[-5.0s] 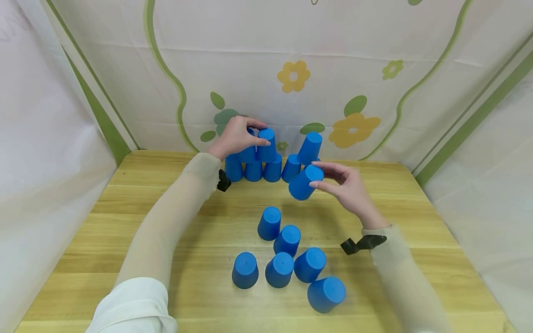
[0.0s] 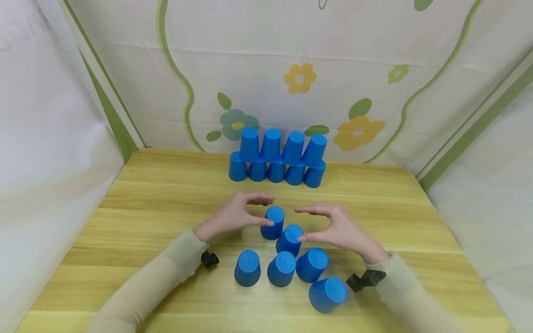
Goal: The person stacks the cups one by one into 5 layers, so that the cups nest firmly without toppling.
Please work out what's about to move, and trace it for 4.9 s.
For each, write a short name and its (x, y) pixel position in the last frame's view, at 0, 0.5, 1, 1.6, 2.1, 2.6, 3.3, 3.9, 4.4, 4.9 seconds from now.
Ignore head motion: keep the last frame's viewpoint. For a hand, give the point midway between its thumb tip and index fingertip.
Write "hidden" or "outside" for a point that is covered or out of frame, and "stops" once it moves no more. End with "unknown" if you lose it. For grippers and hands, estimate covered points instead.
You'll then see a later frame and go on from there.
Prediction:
blue plastic cup: (272, 223) (273, 223) (273, 223) (274, 221) (271, 200) (265, 168) (265, 124) (262, 120) stops
blue plastic cup: (290, 240) (290, 240) (289, 240) (290, 240) (290, 240) (290, 240) (289, 240) (290, 240) (292, 233) (304, 198)
left hand: (274, 212) (275, 215) (275, 217) (277, 217) (272, 195) (265, 161) (264, 114) (263, 107) stops
right hand: (298, 225) (295, 235) (295, 235) (295, 235) (295, 235) (295, 235) (295, 235) (295, 235) (299, 226) (314, 191)

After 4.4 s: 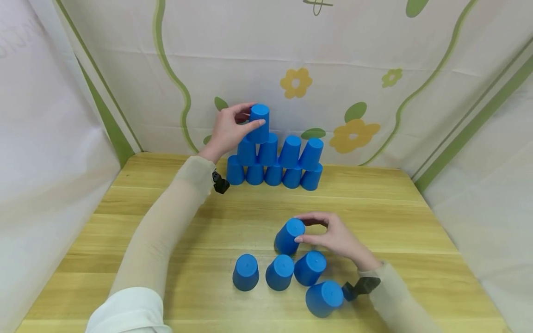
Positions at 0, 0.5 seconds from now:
blue plastic cup: (290, 236) (302, 201)
right hand: (297, 230) (312, 194)

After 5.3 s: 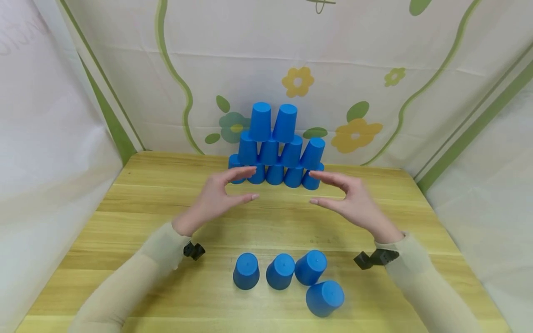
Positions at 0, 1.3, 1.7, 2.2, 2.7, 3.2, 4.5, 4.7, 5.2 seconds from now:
blue plastic cup: (311, 267) (311, 267) (312, 264) (312, 264) (312, 264) (314, 245) (323, 171) (323, 158) (321, 136)
left hand: (256, 183) (253, 252) (250, 264) stops
right hand: (313, 188) (307, 252) (310, 252) (314, 259) (316, 259) (319, 237) (335, 164) (334, 151) (329, 125)

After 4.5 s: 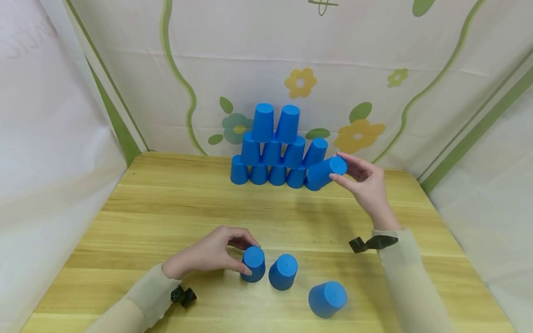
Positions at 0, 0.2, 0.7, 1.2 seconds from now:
blue plastic cup: (326, 172) (326, 159) (323, 137) (318, 125)
right hand: (337, 165) (337, 152) (332, 126) (324, 111)

